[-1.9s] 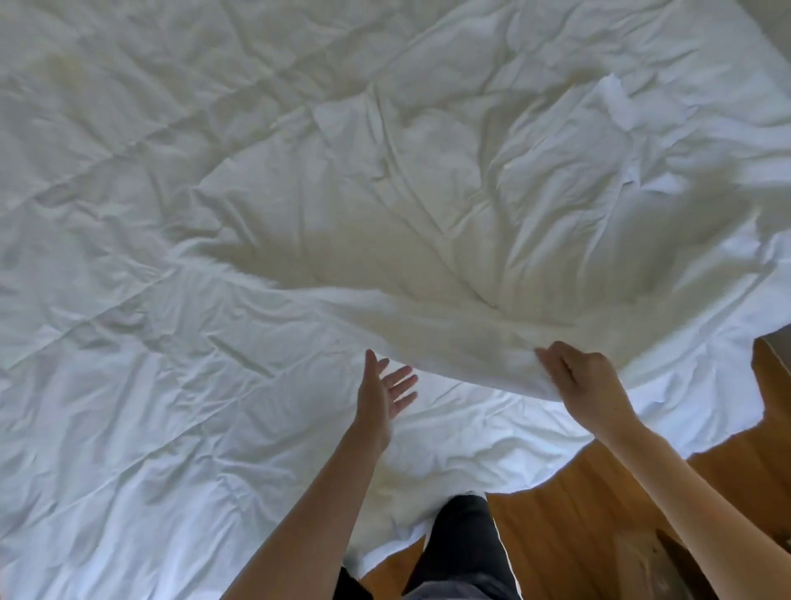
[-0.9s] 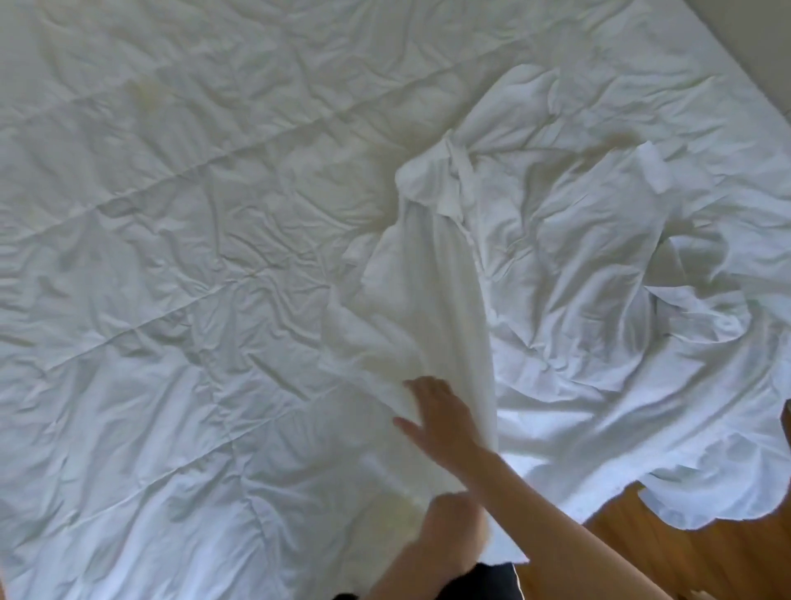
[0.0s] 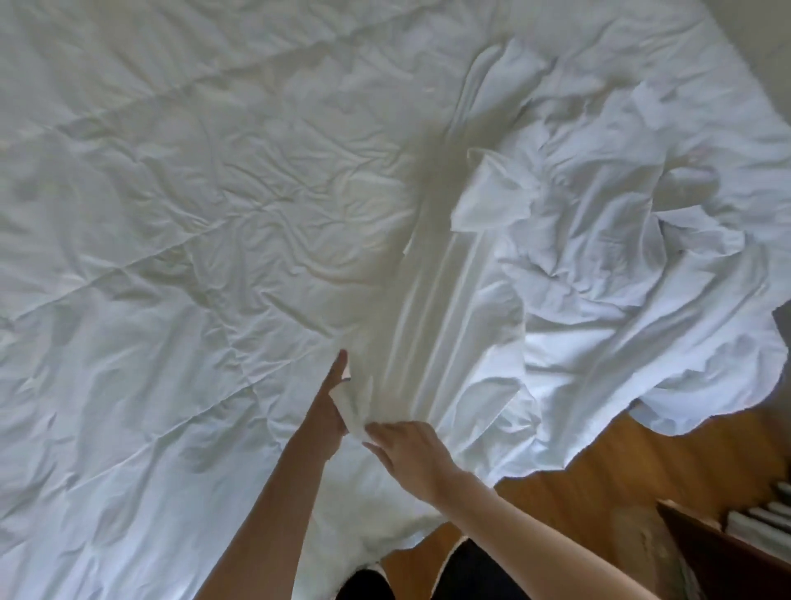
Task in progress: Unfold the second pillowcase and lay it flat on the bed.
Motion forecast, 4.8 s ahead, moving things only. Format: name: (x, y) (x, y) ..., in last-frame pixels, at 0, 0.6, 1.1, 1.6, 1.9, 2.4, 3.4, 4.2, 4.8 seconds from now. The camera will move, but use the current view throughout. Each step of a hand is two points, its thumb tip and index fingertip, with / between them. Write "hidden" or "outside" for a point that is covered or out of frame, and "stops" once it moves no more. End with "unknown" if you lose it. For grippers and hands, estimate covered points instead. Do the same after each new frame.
large white cotton bedding cover: (569, 247) (601, 471) outside outside outside outside (352, 445) (163, 424) outside
left hand: (358, 362)/(373, 371) outside outside outside outside outside (109, 476)/(129, 467) (75, 258)/(102, 263) outside
right hand: (366, 439)/(369, 433) outside outside outside outside outside (213, 512)/(234, 552) outside outside

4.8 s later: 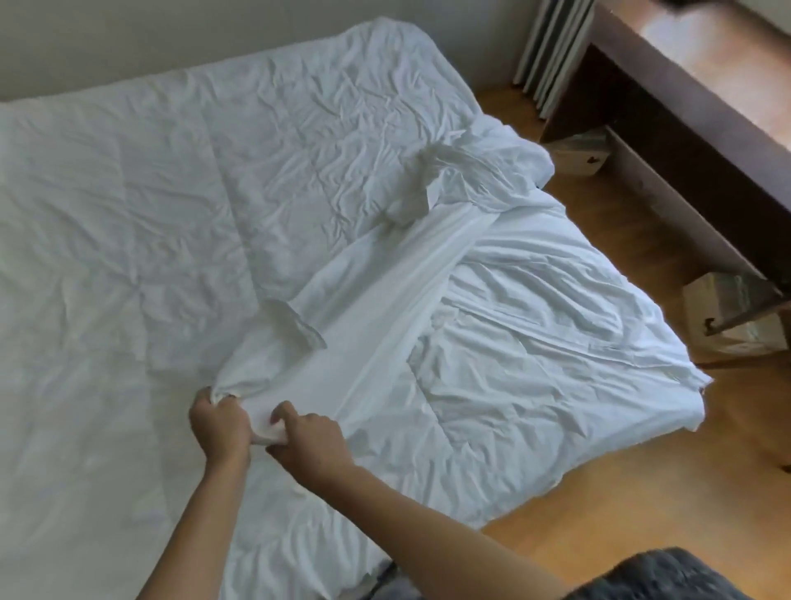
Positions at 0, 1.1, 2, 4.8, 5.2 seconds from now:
large white cotton bedding cover: (439, 254) (117, 539) outside (212, 317) (253, 342)
left hand: (225, 409)/(231, 392) outside outside (117, 257)/(107, 271) (238, 415)/(215, 411)
right hand: (271, 439)/(281, 412) outside outside (236, 202)/(254, 174) (312, 386)/(325, 354)

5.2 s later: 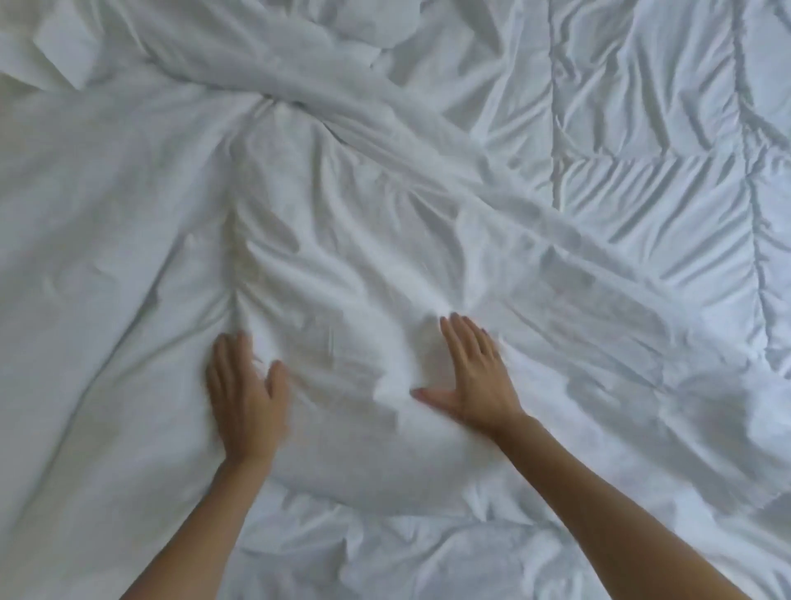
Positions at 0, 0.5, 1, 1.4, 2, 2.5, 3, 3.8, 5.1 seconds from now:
large white cotton bedding cover: (334, 247) (348, 368) (343, 337) (338, 330) (356, 366) (532, 448) (565, 512) outside outside
left hand: (276, 363)/(242, 340) (272, 404)/(256, 411) (327, 280)/(313, 235) (332, 546)/(330, 504) outside (649, 586)/(635, 546) outside outside outside
right hand: (411, 381)/(445, 318) (404, 397)/(426, 418) (543, 206)/(569, 166) (449, 517)/(449, 461) outside (783, 558)/outside outside outside outside

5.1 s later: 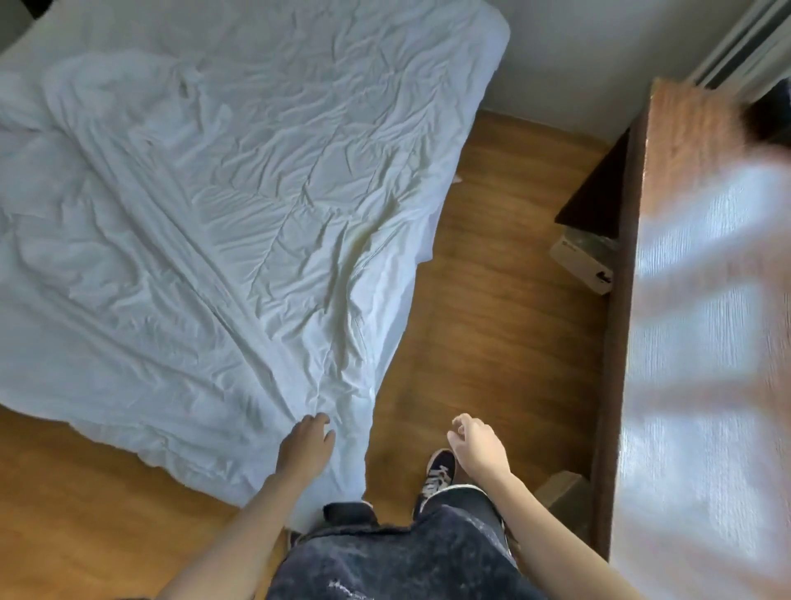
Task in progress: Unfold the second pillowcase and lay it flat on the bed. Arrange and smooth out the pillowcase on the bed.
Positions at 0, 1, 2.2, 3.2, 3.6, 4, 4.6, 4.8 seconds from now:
large white cotton bedding cover: (124, 260) (124, 260) (124, 260) (125, 236) (128, 204) (170, 192) (188, 194) (192, 178)
left hand: (330, 425)/(326, 416) (368, 290)/(360, 278) (326, 189)/(319, 198) (185, 247)/(166, 259) (186, 225)/(183, 232) (260, 236)/(261, 248) (295, 223)/(269, 234) (280, 192)/(249, 193)
right hand: (449, 429)/(452, 421) (405, 219)/(378, 212) (340, 127)/(334, 136) (122, 172)/(108, 158) (168, 132)/(174, 124) (259, 151)/(250, 142) (274, 177)/(270, 177) (246, 129)/(228, 133)

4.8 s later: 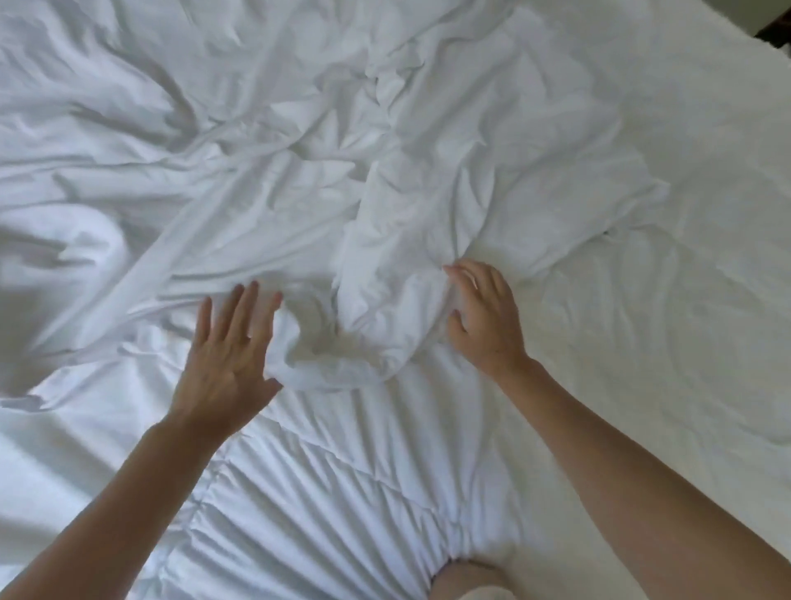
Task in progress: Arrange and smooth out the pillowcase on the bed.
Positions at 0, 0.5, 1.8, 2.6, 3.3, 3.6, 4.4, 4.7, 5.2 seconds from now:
large white cotton bedding cover: (309, 173) (326, 207) (379, 294) (391, 469) (499, 596) outside outside outside outside
left hand: (280, 371)/(269, 297) (296, 484)/(296, 443) (422, 528)/(435, 476) outside outside outside outside outside outside
right hand: (457, 310)/(451, 268) (537, 303)/(542, 298) (566, 384)/(573, 366) outside outside outside outside outside outside

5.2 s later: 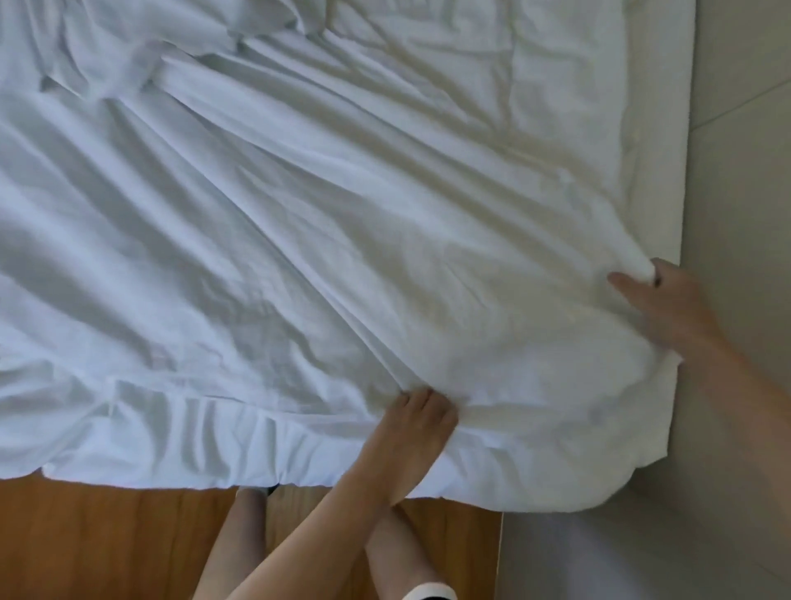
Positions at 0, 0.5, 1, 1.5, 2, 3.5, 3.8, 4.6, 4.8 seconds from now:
large white cotton bedding cover: (284, 223) (359, 227) (436, 273) (274, 206) outside outside outside outside outside
left hand: (426, 440)/(438, 429) (411, 422)/(416, 408) (418, 477)/(459, 455) (395, 497)/(404, 452) outside outside outside outside outside
right hand: (602, 273)/(621, 282) (674, 362)/(657, 366) (708, 393)/(710, 412) (632, 408)/(670, 366) outside outside outside outside outside

